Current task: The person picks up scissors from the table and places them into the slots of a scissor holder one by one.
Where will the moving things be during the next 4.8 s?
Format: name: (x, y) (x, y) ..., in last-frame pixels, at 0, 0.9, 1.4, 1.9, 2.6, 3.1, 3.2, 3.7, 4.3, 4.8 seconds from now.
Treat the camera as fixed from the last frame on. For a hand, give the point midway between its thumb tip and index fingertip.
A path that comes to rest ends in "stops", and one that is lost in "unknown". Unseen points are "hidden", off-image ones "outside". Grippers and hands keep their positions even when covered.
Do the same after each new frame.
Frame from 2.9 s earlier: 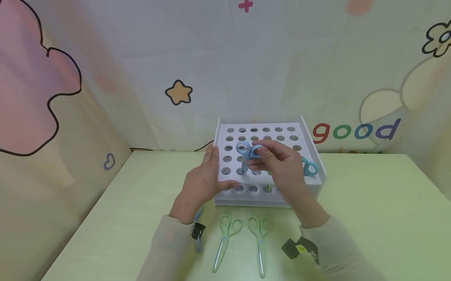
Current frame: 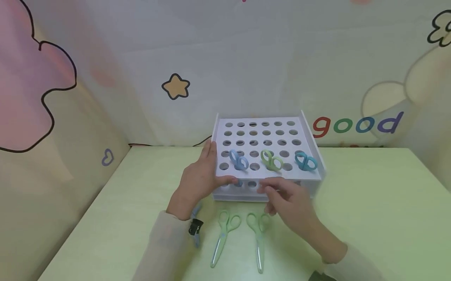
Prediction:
light green scissors: (259, 237) (259, 237) (259, 240) (257, 243) (261, 228) (264, 222) (266, 223) (272, 219) (280, 212) (289, 203)
right hand: (262, 184) (264, 207) (263, 218) (267, 226) (268, 211) (270, 199) (270, 199) (274, 195) (281, 188) (290, 179)

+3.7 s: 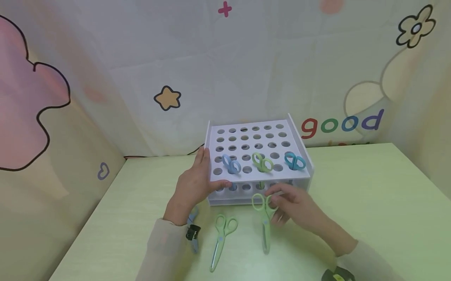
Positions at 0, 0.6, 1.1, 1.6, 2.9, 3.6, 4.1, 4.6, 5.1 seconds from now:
light green scissors: (265, 217) (271, 209) (278, 200) (280, 180) (313, 130) (304, 140) (296, 145) (290, 150) (291, 149)
right hand: (267, 195) (273, 188) (280, 178) (283, 159) (323, 123) (309, 129) (302, 137) (296, 144) (296, 145)

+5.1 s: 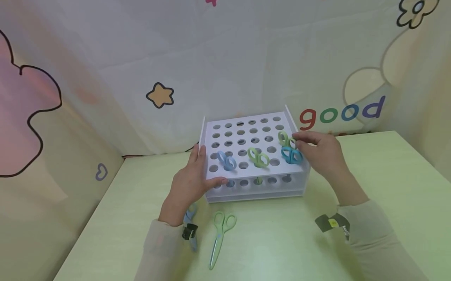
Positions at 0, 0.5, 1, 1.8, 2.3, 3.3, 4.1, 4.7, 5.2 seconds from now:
right hand: (293, 139) (292, 139) (297, 135) (278, 142) (266, 166) (243, 198) (230, 215) (232, 223) (234, 215)

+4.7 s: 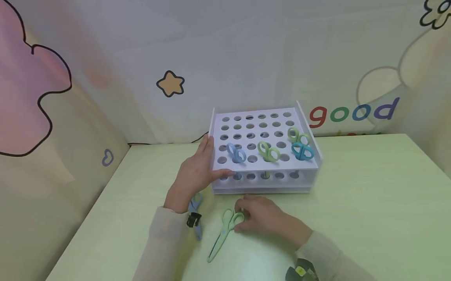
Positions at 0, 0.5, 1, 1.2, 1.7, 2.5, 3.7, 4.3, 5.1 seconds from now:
light green scissors: (225, 230) (232, 224) (239, 215) (244, 211) (254, 193) (284, 135) (273, 129) (270, 134) (266, 141)
right hand: (238, 216) (240, 209) (241, 194) (244, 189) (257, 174) (299, 122) (282, 122) (276, 129) (272, 139)

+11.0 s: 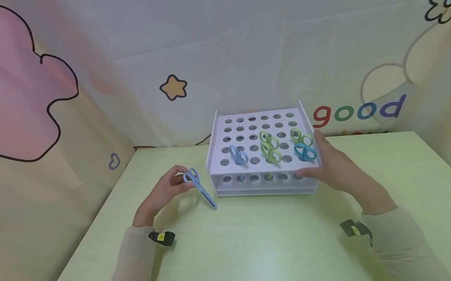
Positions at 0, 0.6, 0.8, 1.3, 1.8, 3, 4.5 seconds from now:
light blue scissors: (198, 186) (200, 186) (200, 190) (195, 187) (199, 159) (212, 138) (234, 137)
left hand: (196, 178) (198, 174) (199, 176) (196, 171) (191, 151) (204, 132) (225, 129)

